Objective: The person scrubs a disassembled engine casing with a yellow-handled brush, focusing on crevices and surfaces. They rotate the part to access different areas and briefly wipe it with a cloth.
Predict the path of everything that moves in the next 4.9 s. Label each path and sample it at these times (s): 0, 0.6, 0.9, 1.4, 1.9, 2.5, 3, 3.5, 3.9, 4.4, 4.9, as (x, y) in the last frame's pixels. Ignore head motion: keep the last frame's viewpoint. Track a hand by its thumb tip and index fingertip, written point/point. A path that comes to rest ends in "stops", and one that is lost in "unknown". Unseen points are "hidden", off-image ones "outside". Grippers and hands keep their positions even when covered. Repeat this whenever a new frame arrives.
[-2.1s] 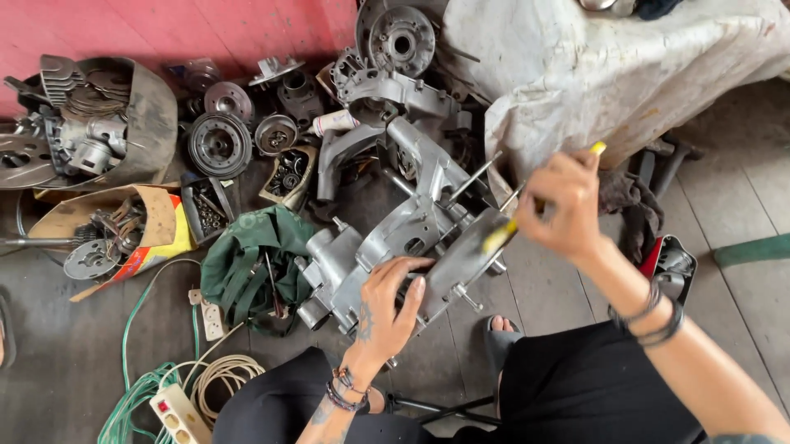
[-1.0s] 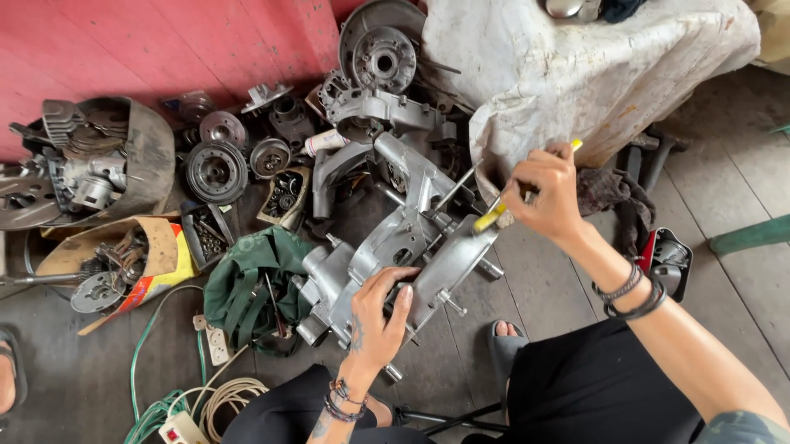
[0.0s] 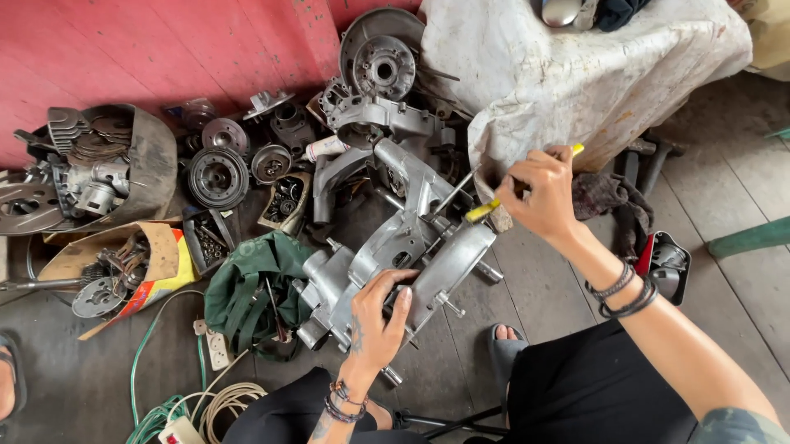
yellow-handled brush: (525, 183) (502, 183) (492, 201) (515, 198) (522, 192) (522, 201) (509, 213) (500, 205) (491, 209) (487, 212) (489, 216)
silver engine casing: (395, 261) (393, 262) (387, 262) stops
right hand: (507, 178)/(510, 192) (480, 180)/(481, 190) (471, 206)/(476, 215) (498, 196)/(499, 212) (503, 194)/(506, 205) (511, 200)/(510, 208) (498, 208)/(502, 215) (492, 199)/(488, 211) (476, 206)/(473, 215) (473, 210)/(471, 219) (475, 210)/(487, 223)

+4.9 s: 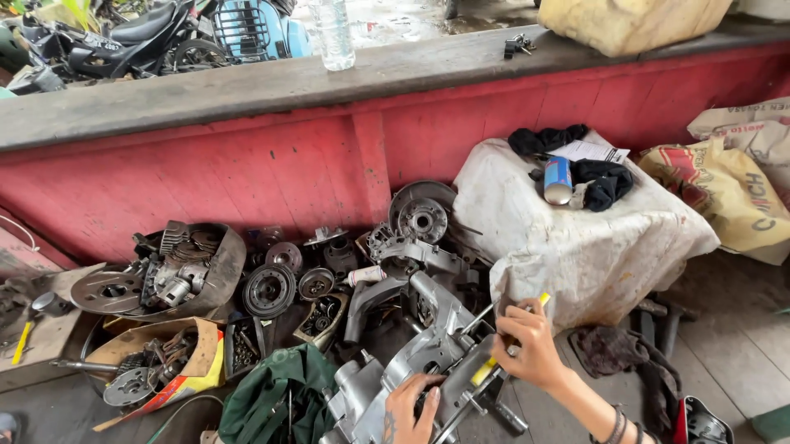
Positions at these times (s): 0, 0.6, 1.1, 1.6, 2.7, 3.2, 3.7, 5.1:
yellow-handled brush: (510, 338) (506, 337) (505, 316) (468, 313) (447, 327) (459, 319) (444, 334) (454, 328)
silver engine casing: (417, 370) (419, 369) (420, 373) (411, 379) (411, 386) stops
left hand: (437, 383)/(447, 378) (438, 382)/(446, 381) (439, 378)/(446, 380) (429, 388)/(423, 362) (442, 393)/(403, 350) (441, 393)/(410, 351) (442, 392)/(413, 351) (435, 394)/(423, 374)
right hand: (498, 332)/(508, 344) (494, 334)/(492, 341) (491, 311)/(505, 324) (453, 332)/(467, 322) (438, 348)/(448, 346) (447, 329)/(462, 330) (432, 344)/(446, 341) (440, 344)/(454, 337)

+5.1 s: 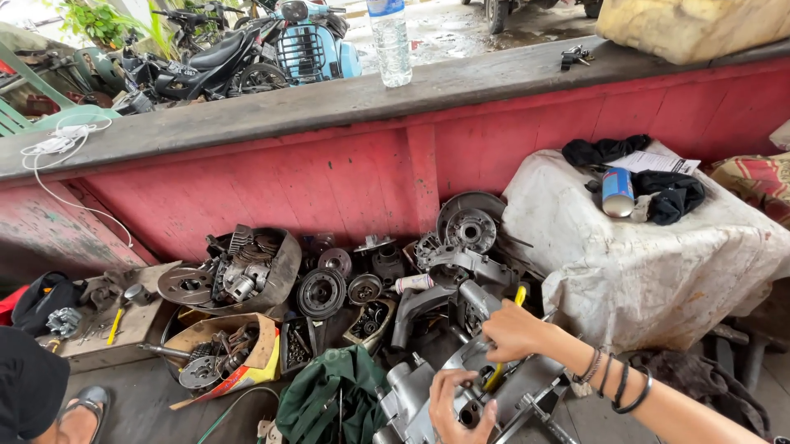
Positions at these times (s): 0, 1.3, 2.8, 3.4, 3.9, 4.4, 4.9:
yellow-handled brush: (506, 337) (531, 328) (580, 340) (555, 323) (520, 397) outside outside
silver engine casing: (469, 385) (469, 379) (475, 382) (491, 392) (500, 402) (492, 390) (466, 400)
left hand: (492, 395)/(479, 375) (489, 396)/(481, 360) (492, 403)/(495, 385) (505, 404)/(507, 396) (510, 385)/(520, 376) (443, 441)/outside (417, 437)/outside
right hand: (491, 352)/(506, 345) (515, 335)/(535, 330) (555, 338)/(554, 339) (566, 323)/(558, 325) (528, 420)/(522, 398) (589, 372)/(585, 363) (558, 364)/(551, 355)

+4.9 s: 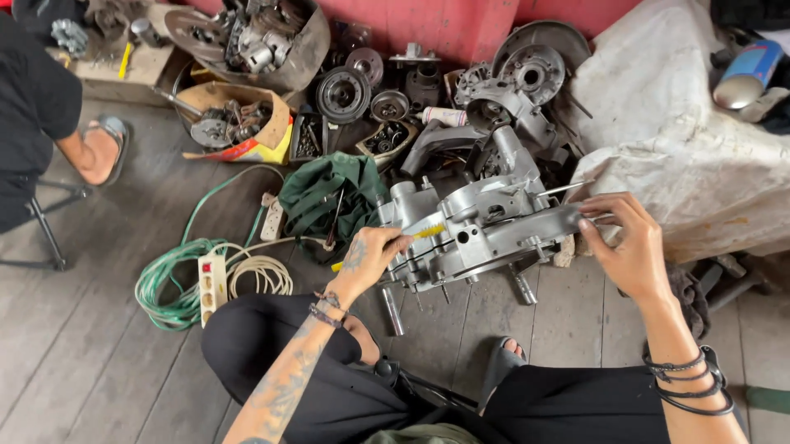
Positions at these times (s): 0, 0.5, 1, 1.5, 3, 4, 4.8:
yellow-handled brush: (389, 247) (366, 209) (359, 200) (356, 209) (452, 300) (459, 298) (526, 331)
silver engine casing: (472, 224) (475, 229) (465, 235) (461, 234) (477, 223) (474, 226) (408, 251)
left hand: (412, 240)/(404, 257) (376, 209)/(367, 214) (382, 207)/(352, 198) (367, 208)/(361, 213) (400, 287)/(388, 282) (397, 277)/(365, 275) (342, 289)/(334, 273)
right hand: (583, 220)/(580, 209) (573, 263)/(576, 255) (523, 262)/(519, 260) (520, 261)/(496, 253) (454, 302)/(465, 307) (455, 297)/(469, 302) (527, 343)/(530, 353)

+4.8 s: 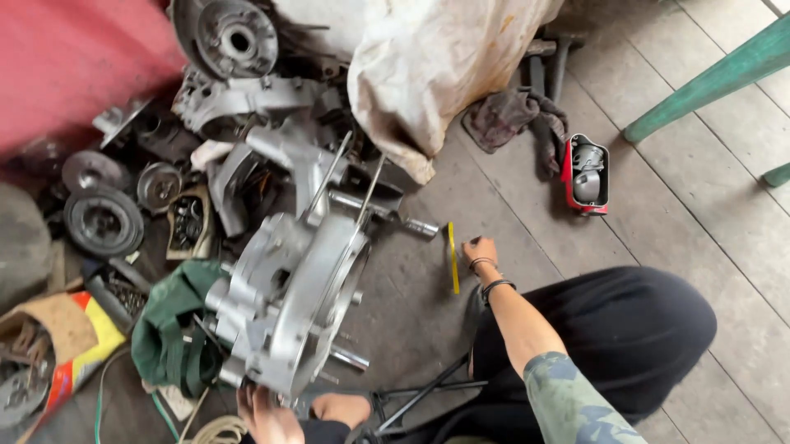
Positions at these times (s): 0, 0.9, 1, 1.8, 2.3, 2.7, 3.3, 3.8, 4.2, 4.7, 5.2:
silver engine casing: (294, 290) (284, 299) (282, 301) (295, 250) (293, 247) (297, 250) (293, 249) (291, 253) stops
dark dirty cloth rag: (512, 121) (522, 91) (514, 104) (306, 396) (314, 378) (333, 385) (327, 360) (350, 332) (342, 335) (339, 352) (377, 343)
right hand: (465, 242)/(474, 245) (521, 145)/(529, 145) (521, 141)/(531, 143) (327, 386)/(314, 371) (327, 374)/(314, 352) (362, 363)/(353, 355) (344, 366)/(327, 360) (363, 331)/(362, 310) (339, 336)/(339, 334) (341, 313)/(340, 306) (339, 354)/(331, 342)

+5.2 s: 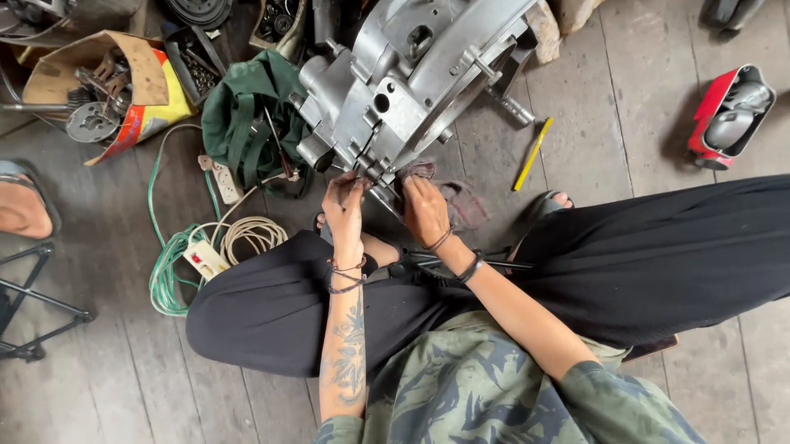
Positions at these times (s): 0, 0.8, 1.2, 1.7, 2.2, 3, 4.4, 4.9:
yellow-handled brush: (532, 154) (532, 154) (532, 154) (532, 154) (540, 141) (419, 175) (439, 182) (440, 164)
silver engine casing: (412, 68) (405, 71) (397, 78) (397, 87) (397, 102) (417, 70) (411, 73) (409, 70)
dark dirty cloth rag: (447, 197) (465, 176) (706, 44) (624, 69) stops
left hand: (360, 183)/(358, 175) (356, 181)/(352, 174) (352, 182)/(349, 176) (358, 179)/(351, 176) (370, 187)/(347, 180) (368, 184)/(343, 179) (365, 181)/(340, 171) (364, 184)/(339, 173)
right hand: (406, 198)/(404, 183) (518, 151)/(518, 146) outside (549, 158)/(557, 149) (529, 159)/(529, 149) (408, 179)/(425, 175) (410, 178)/(432, 183) (412, 170)/(429, 172)

